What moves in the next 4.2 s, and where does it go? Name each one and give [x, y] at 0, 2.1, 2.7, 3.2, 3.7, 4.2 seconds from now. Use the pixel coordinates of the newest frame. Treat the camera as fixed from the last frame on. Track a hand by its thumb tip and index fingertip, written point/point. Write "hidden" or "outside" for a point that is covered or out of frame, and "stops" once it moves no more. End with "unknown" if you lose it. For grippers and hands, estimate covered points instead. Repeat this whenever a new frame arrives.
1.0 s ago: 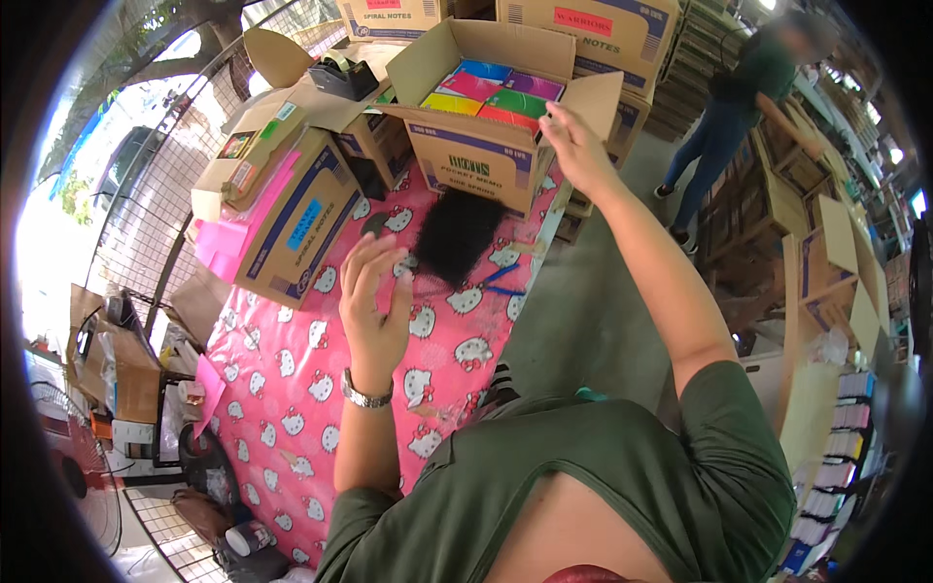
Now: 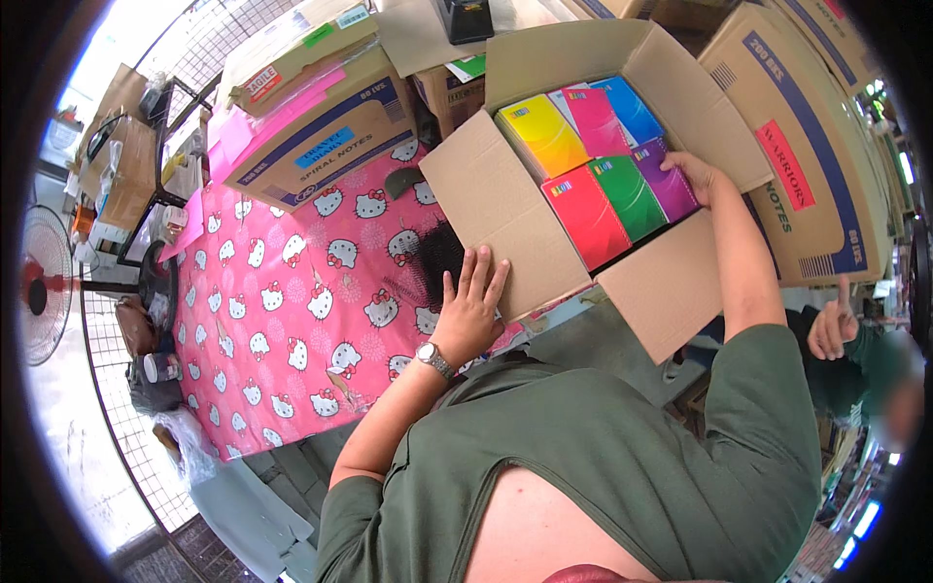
stack of purple notebooks: [663, 178] [608, 252] [539, 310] [554, 324] [644, 311] [366, 288]
pink paper sheet: hidden hidden [854, 199] [846, 275] hidden hidden
right hand: [658, 167]/[644, 171] [649, 256]/[631, 238] [564, 304]/[542, 286] [582, 320]/[561, 294] [680, 322]/[660, 283] [518, 99]/[518, 100]

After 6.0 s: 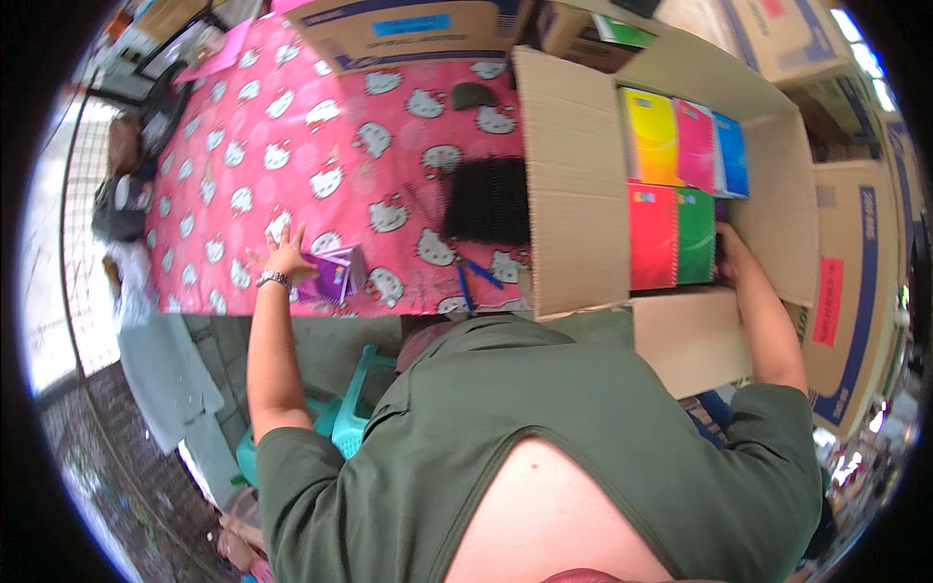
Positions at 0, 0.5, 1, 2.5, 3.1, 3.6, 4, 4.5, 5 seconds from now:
stack of purple notebooks: [329, 275] [327, 279] [348, 271] [348, 271] [348, 271] [348, 271] [348, 271] [348, 271] hidden
stack of purple notebooks: hidden [731, 237] [806, 247] [296, 275] stops
stack of purple notebooks: hidden hidden hidden hidden hidden hidden [724, 242] [711, 193] [360, 309]
left hand: [313, 277]/[300, 223] [304, 291]/[308, 287] [289, 257]/[283, 251] [277, 275]/[290, 266] [281, 278]/[291, 269] [239, 311]/[239, 305] [266, 200]/[249, 168] [734, 179]/[714, 142] [339, 280]/[389, 217]
right hand: [705, 220]/[694, 229] [719, 219]/[710, 222] [847, 264]/[834, 224] [684, 221]/[675, 228] [669, 225]/[661, 235] [667, 231]/[659, 241] [712, 237]/[721, 233] [724, 230]/[724, 160] [670, 223]/[664, 230]

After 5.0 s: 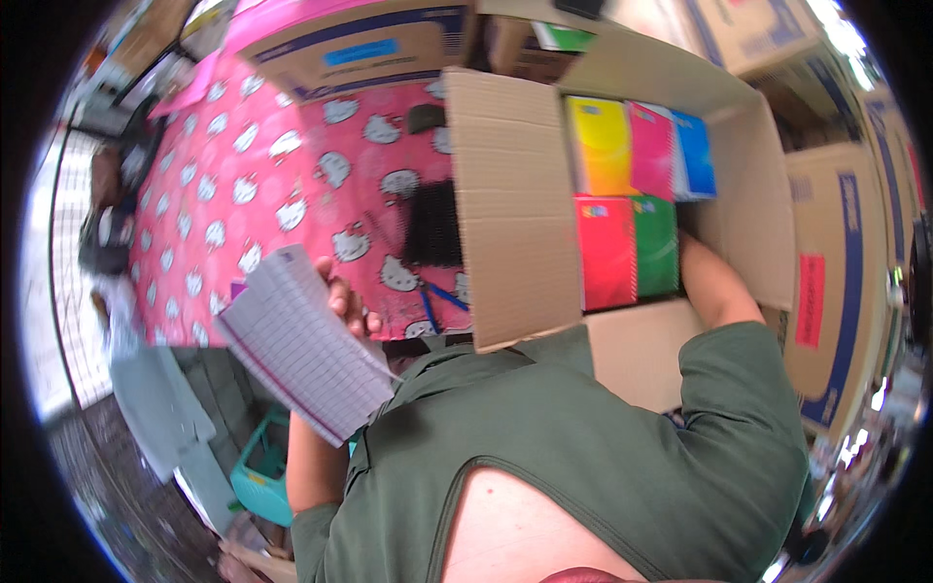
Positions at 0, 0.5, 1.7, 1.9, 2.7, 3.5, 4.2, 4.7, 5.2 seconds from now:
stack of purple notebooks: [306, 344] [345, 345] [351, 320] [328, 328] [275, 366] [268, 329] [326, 364] [259, 324] [280, 290]
stack of purple notebooks: hidden hidden [792, 263] [768, 265] [295, 321] [393, 296] [349, 313] [400, 304] [411, 312]
left hand: [286, 317]/[328, 255] [294, 352]/[325, 316] [284, 320]/[335, 284] [262, 319]/[320, 284] [235, 359]/[270, 336] [218, 338]/[253, 295] [272, 364]/[313, 326] [226, 322]/[245, 300] [249, 302]/[268, 292]
right hand: [643, 231]/[637, 238] [643, 219]/[636, 227] [782, 250]/[803, 230] [783, 295]/[813, 244] [269, 321]/[293, 285] [389, 263]/[408, 225] [326, 311]/[341, 258] [406, 271]/[425, 237] [416, 276]/[430, 246]

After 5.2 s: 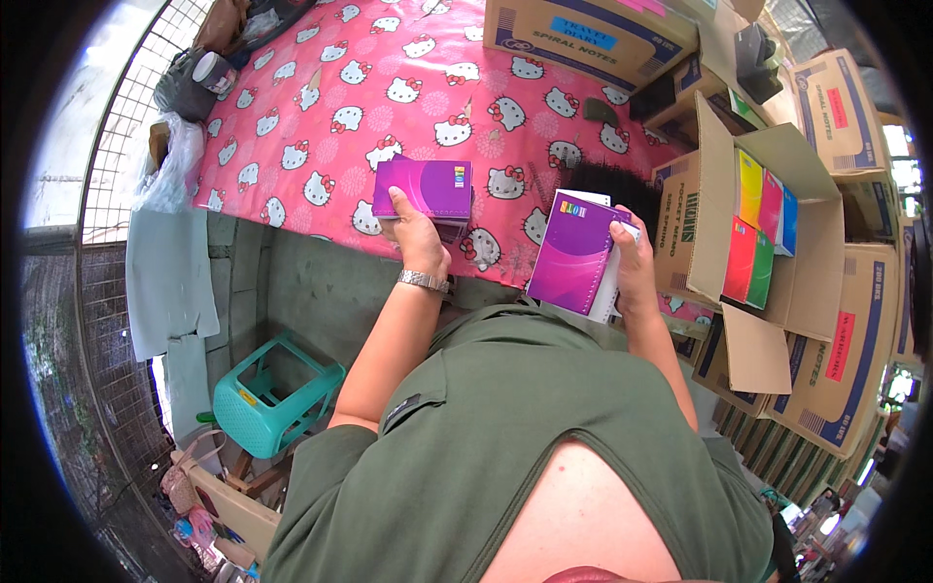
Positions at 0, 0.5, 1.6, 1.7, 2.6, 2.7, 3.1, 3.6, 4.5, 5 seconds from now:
stack of purple notebooks: [423, 192] [418, 214] stops
stack of purple notebooks: [582, 255] [563, 217] [416, 185] [416, 182] [417, 172] [418, 177] [424, 171] [424, 185] stops
teal plastic stool: [357, 365] [357, 365] [357, 365] [357, 365] [357, 365] [357, 365] [357, 365] [357, 365] [401, 388] [393, 339]
left hand: [394, 185]/[404, 190] [439, 241]/[393, 226] [407, 215]/[392, 141] [406, 212]/[393, 139] [393, 195]/[406, 105] [397, 198]/[409, 115] [401, 200]/[400, 130] [401, 200]/[373, 164] [434, 381]/[429, 377] [441, 308]/[435, 307]
right hand: [614, 223]/[614, 207] [603, 185]/[588, 172] [449, 214]/[481, 148] [449, 210]/[481, 143] [438, 225]/[491, 173] [433, 230]/[488, 173] [435, 211]/[484, 158] [534, 155]/[559, 135] [555, 298]/[542, 252] [546, 304]/[538, 266]

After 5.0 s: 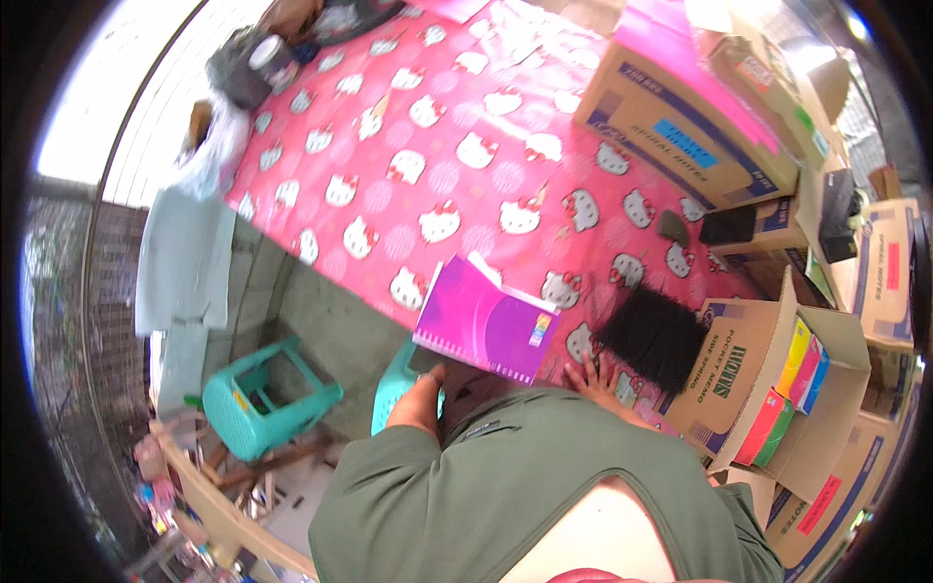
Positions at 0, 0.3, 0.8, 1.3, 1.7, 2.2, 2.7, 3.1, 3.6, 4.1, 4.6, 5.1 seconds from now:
dark green rubber pad: [672, 227] [672, 227] [672, 227] [672, 227] [672, 227] [672, 227] [672, 227] [673, 230] [567, 322] [521, 383] stops
black spiral coil: hidden hidden hidden hidden hidden hidden hidden hidden hidden hidden [641, 325] [620, 345]
left hand: [456, 371]/[450, 366] [414, 373]/[404, 374] [398, 322]/[402, 334] [349, 472]/[360, 480] outside outside [194, 551]/[182, 577] [360, 290]/[367, 275] [399, 327]/[399, 303] [486, 357]/[501, 338] [491, 313]/[511, 300] [530, 325]/[540, 308]
right hand: [563, 404]/[566, 366] [558, 409]/[562, 371] [560, 397]/[563, 367] [589, 365]/[604, 341] [576, 366]/[599, 343] [575, 366]/[596, 342] [616, 319]/[622, 310] [674, 213]/[697, 210] [549, 303]/[584, 308] [620, 297]/[624, 287] [664, 312]/[654, 285] [550, 379]/[585, 317]

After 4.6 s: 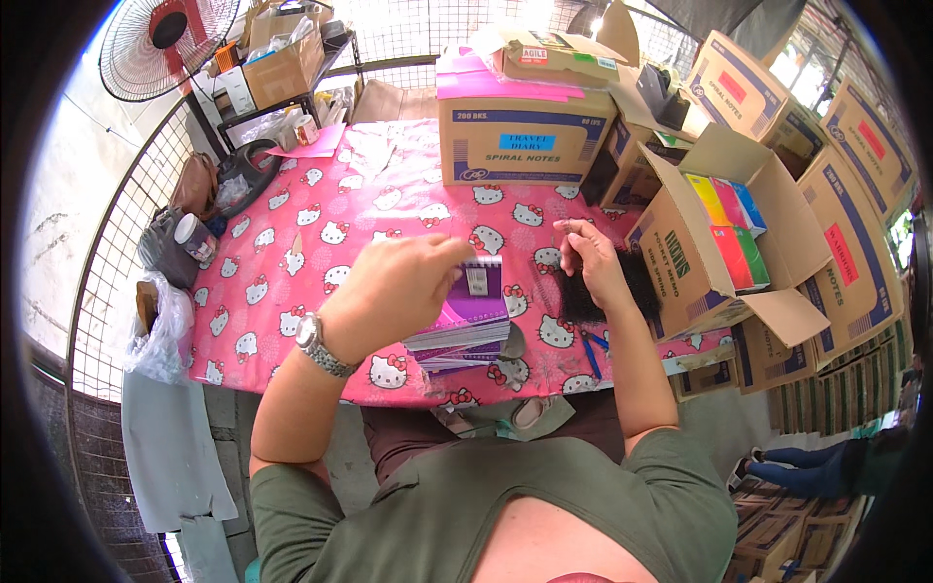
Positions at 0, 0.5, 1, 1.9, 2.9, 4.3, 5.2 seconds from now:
dark green rubber pad: [512, 343] [512, 343] [512, 343] [517, 320] [541, 244] [524, 221] [507, 244]
black spiral coil: [571, 259] [560, 266] [542, 276] [559, 297] [564, 280] [557, 276] [558, 264]
single purple notebook: [459, 289] [445, 281] [446, 281] [445, 285] [464, 285] [470, 281] [479, 273]
left hand: [447, 285]/[456, 271] [479, 274]/[477, 256] [486, 279]/[483, 264] [495, 294]/[500, 275] [493, 293]/[466, 266] [475, 279]/[465, 251] [476, 276]/[454, 253]
right hand: [576, 235]/[557, 228] [517, 289]/[510, 241] [534, 276]/[514, 261] [512, 337]/[503, 309] [564, 232]/[515, 253] [540, 207]/[496, 224] [506, 235]/[483, 248]

